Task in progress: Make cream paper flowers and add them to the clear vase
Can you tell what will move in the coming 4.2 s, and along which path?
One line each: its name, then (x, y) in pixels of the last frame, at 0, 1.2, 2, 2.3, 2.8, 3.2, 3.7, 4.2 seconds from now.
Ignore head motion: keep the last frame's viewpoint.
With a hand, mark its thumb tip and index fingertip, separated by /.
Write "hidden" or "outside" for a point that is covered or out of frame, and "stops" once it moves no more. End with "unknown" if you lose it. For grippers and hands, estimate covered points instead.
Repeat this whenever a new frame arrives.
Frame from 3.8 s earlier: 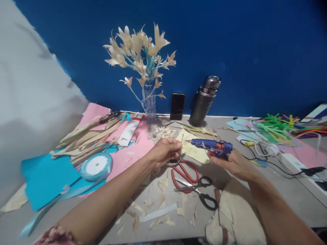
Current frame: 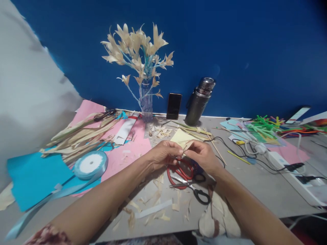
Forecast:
small cream paper flower: (184, 149) (186, 152) (184, 148) (184, 149) (184, 147) (184, 149) (179, 137) (151, 134)
left hand: (186, 154)/(182, 153) (186, 157)/(184, 157) (185, 150)/(183, 152) (183, 150)/(183, 152) (183, 148)/(182, 152) (184, 149)/(184, 152) (177, 139)/(176, 141) (152, 134)/(150, 138)
right hand: (184, 151)/(184, 152) (187, 155)/(187, 156) (186, 150)/(186, 152) (185, 151)/(186, 152) (188, 149)/(187, 150) (186, 149)/(187, 146) (192, 146)/(191, 145) (176, 131)/(176, 134)

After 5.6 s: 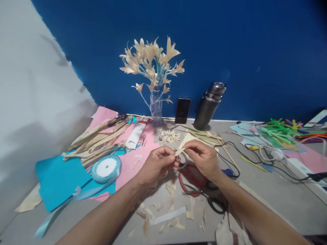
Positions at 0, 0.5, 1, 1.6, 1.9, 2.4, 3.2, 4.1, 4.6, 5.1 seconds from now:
small cream paper flower: (176, 154) (181, 155) (182, 162) (183, 156) (182, 156) (181, 156) (179, 157) stops
cream paper petal: (180, 150) (186, 160) (189, 164) (188, 162) (187, 159) (186, 157) (185, 156) (184, 156) (184, 157) (185, 159)
left hand: (178, 158)/(173, 159) (177, 161)/(180, 164) (180, 164)/(181, 166) (181, 164)/(180, 161) (180, 162)/(179, 162) (181, 161)/(177, 163) (179, 160)/(176, 163) (177, 162)/(174, 162) (179, 161)/(176, 163) (180, 161)/(176, 163)
right hand: (186, 149)/(183, 150) (184, 152)/(183, 153) (185, 153)/(185, 156) (182, 158)/(184, 161) (182, 159)/(183, 160) (182, 159)/(182, 160) (178, 162)/(179, 159) (181, 161)/(181, 146) (180, 160)/(181, 155) (178, 164)/(179, 161)

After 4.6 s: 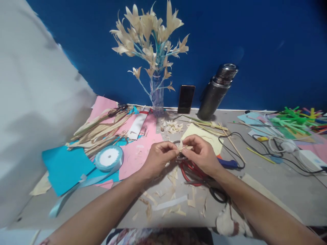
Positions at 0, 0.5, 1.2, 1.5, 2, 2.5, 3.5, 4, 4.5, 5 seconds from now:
blue hot glue gun: (224, 163) (224, 163) (224, 163) (224, 163) (224, 163) (224, 163) (215, 158) (260, 137) (239, 132) (232, 134)
small cream paper flower: (180, 148) (180, 148) (179, 150) (182, 148) (183, 147) (183, 150) (191, 128) (192, 127) (193, 131) (196, 136)
cream paper petal: (186, 148) (187, 150) (187, 153) (188, 150) (189, 149) (188, 152) (193, 130) (194, 130) (196, 133) (201, 138)
left hand: (180, 152)/(177, 154) (181, 152)/(178, 154) (180, 159)/(177, 159) (183, 154)/(179, 156) (183, 153)/(179, 154) (179, 154)/(179, 156) (190, 131)/(188, 131) (190, 130)/(189, 131) (188, 134)/(188, 135) (191, 136)/(191, 139)
right hand: (182, 151)/(183, 146) (179, 155)/(181, 152) (178, 157)/(182, 155) (179, 154)/(183, 152) (181, 153)/(184, 150) (200, 144)/(200, 146) (221, 164)/(218, 159) (255, 145)/(252, 147) (235, 149)/(226, 145) (230, 148)/(224, 150)

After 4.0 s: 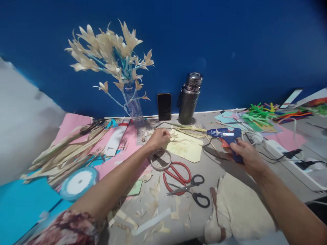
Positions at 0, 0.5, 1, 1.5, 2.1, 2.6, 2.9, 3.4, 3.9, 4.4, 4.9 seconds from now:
blue hot glue gun: (229, 137) (205, 137) (198, 140) (198, 141) (199, 141) (199, 141) (198, 141) (199, 146) (185, 171) stops
small cream paper flower: (172, 135) (170, 140) (172, 145) (173, 146) (173, 146) (173, 146) (173, 146) (171, 144) (173, 142) (174, 144) (176, 144)
cream paper petal: (174, 137) (173, 142) (177, 147) (177, 148) (177, 149) (177, 148) (177, 148) (175, 148) (176, 146) (177, 144) (180, 144)
left hand: (170, 138)/(170, 139) (165, 143)/(166, 145) (167, 146)/(168, 149) (169, 148)/(168, 150) (169, 147)/(168, 149) (170, 147)/(168, 149) (170, 147)/(168, 149) (168, 145)/(166, 146) (171, 149)/(169, 148) (172, 149)/(169, 151) (175, 150)/(172, 152)
right hand: (227, 145)/(226, 147) (206, 153)/(201, 150) (201, 153)/(199, 155) (200, 154)/(201, 157) (200, 155)/(202, 157) (200, 156)/(203, 157) (199, 155)/(202, 157) (196, 155)/(200, 153) (191, 154)/(187, 152) (172, 147)/(174, 151) (175, 146)/(177, 151)

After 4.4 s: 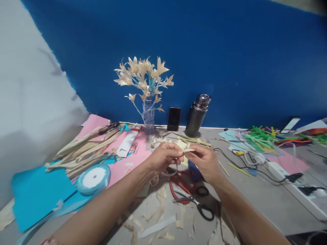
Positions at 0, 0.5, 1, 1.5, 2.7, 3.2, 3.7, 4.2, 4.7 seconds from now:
small cream paper flower: (186, 150) (188, 150) (190, 154) (193, 163) (188, 153) (184, 152) stops
cream paper petal: (190, 150) (191, 151) (194, 155) (198, 166) hidden hidden hidden hidden hidden
left hand: (185, 154)/(182, 156) (187, 155)/(184, 157) (189, 159)/(185, 161) (192, 166)/(188, 166) (190, 156)/(186, 157) (185, 151)/(183, 154) (187, 155)/(183, 157) stops
right hand: (185, 152)/(185, 157) (187, 152)/(188, 158) (189, 157)/(190, 160) (189, 166)/(192, 166) (185, 157)/(186, 162) (185, 157)/(185, 161) (185, 158)/(187, 164) (185, 160)/(188, 165) (183, 161)/(186, 165)

